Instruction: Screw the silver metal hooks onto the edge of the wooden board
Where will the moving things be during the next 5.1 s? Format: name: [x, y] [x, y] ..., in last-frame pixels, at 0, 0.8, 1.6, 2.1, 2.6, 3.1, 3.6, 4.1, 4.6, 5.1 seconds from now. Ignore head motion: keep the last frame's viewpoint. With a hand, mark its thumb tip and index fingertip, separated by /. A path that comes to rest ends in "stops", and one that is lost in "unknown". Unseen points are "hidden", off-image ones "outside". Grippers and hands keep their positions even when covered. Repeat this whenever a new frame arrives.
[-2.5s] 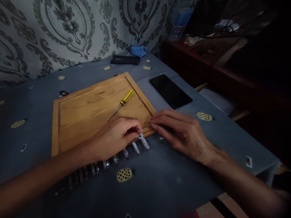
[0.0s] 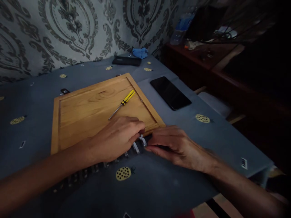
yellow and black screwdriver: [123, 104] [123, 104] [123, 104] [123, 104] [123, 104] [123, 104] [123, 104] [123, 104] [128, 104] [141, 104]
left hand: [140, 132]/[136, 139] [133, 155]/[129, 132] [137, 152]/[138, 124] [141, 154]/[138, 124] [145, 153]/[140, 123] [146, 150]/[139, 120] [116, 121]/[118, 118] [114, 115]/[113, 115] [118, 113]/[116, 116] [125, 122]/[126, 125]
right hand: [146, 148]/[149, 151] [145, 150]/[148, 152] [146, 150]/[149, 153] [150, 141]/[147, 143] [149, 139]/[143, 139] [150, 140]/[142, 140] [153, 132]/[147, 135] [143, 111]/[137, 111] [138, 104]/[137, 98] [149, 97]/[150, 94]

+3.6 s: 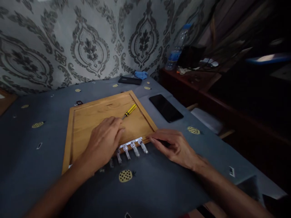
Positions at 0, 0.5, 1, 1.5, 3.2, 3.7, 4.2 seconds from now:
yellow and black screwdriver: [127, 114] [127, 114] [131, 116] [141, 117] [150, 117] [162, 116] [163, 125]
left hand: [122, 128]/[123, 126] [120, 123]/[119, 124] [123, 122]/[121, 125] [129, 129]/[130, 132] [57, 146]/[63, 142] [149, 163]/[140, 130] [147, 157]/[138, 125]
right hand: [151, 139]/[146, 142] [143, 121]/[138, 121] [139, 116]/[138, 111] [147, 111]/[149, 109] [153, 105]/[153, 109] [173, 103]/[168, 106] [172, 115]/[168, 116]

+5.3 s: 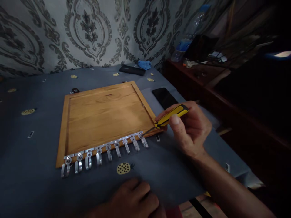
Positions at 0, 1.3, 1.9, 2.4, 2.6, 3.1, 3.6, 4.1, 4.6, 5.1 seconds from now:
yellow and black screwdriver: [163, 122] [145, 121] [151, 120] [160, 122] [160, 122] [156, 122] [152, 124] [151, 127] [159, 123] [157, 124]
left hand: [159, 202]/[158, 206] [159, 207]/[151, 212] [161, 203]/[150, 211] stops
right hand: [171, 115]/[166, 115] [142, 122]/[138, 115] [152, 118]/[146, 106] [157, 120]/[160, 118] [159, 118]/[162, 118] [151, 119]/[155, 121] [152, 125]/[145, 117] [155, 128]/[146, 113] [159, 122]/[163, 120] [155, 122]/[160, 121]

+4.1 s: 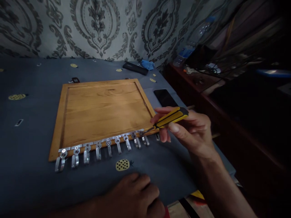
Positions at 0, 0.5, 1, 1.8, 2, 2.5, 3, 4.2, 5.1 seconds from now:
yellow and black screwdriver: [163, 123] [172, 120] [169, 120] [164, 127] [164, 128] [166, 126] [215, 117] [189, 136] [190, 114]
left hand: [158, 202]/[150, 206] [156, 203]/[149, 208] [156, 203]/[150, 206] [159, 202]/[151, 207] [159, 202]/[149, 207] [158, 207]/[150, 207] [151, 208]/[152, 208] [147, 150]/[149, 116] [147, 145]/[146, 112]
right hand: [167, 125]/[158, 109] [172, 118]/[175, 117] [167, 118]/[170, 118] [165, 130]/[161, 118] [161, 130]/[163, 121] [172, 123]/[164, 116] unknown

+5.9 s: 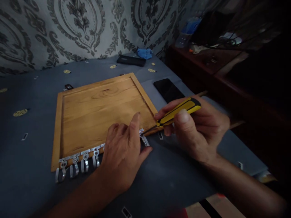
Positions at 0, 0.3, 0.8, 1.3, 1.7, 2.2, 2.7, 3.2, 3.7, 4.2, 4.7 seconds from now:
yellow and black screwdriver: [168, 119] [164, 125] [161, 124] [158, 123] [153, 124] [155, 125] [147, 120] [158, 129] [159, 122] [153, 121] [156, 125]
left hand: [146, 144]/[140, 114] [146, 144]/[141, 114] [188, 139]/[219, 118] [166, 127]/[177, 125] [154, 126]/[167, 121] [164, 130]/[160, 126] [155, 123]/[162, 111] [170, 130]/[177, 134] [165, 123]/[182, 117] [162, 122]/[170, 113] [162, 124]/[171, 118]
right hand: [177, 111]/[164, 110] [164, 125]/[152, 116] [160, 141]/[155, 139] [149, 146]/[150, 145] [146, 147]/[148, 151] [147, 147]/[148, 151] [145, 146]/[150, 150] [146, 147]/[147, 148] [145, 147]/[148, 149] stops

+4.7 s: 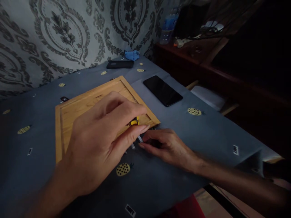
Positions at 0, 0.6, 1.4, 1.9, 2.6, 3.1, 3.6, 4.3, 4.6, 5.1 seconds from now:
yellow and black screwdriver: [134, 122] [131, 119] [133, 120] [135, 124] [131, 119] [134, 116] [145, 133] [136, 125] [132, 124] [142, 128]
left hand: [139, 121]/[145, 114] [137, 121]/[143, 109] [139, 123]/[146, 114] [135, 126]/[148, 116] [136, 121]/[141, 108] [140, 120]/[145, 109] [149, 137]/[161, 125] [139, 124]/[145, 115] [135, 125]/[143, 115] [148, 132]/[149, 125]
right hand: [140, 144]/[143, 146] [142, 151]/[134, 126] [138, 147]/[134, 131] stops

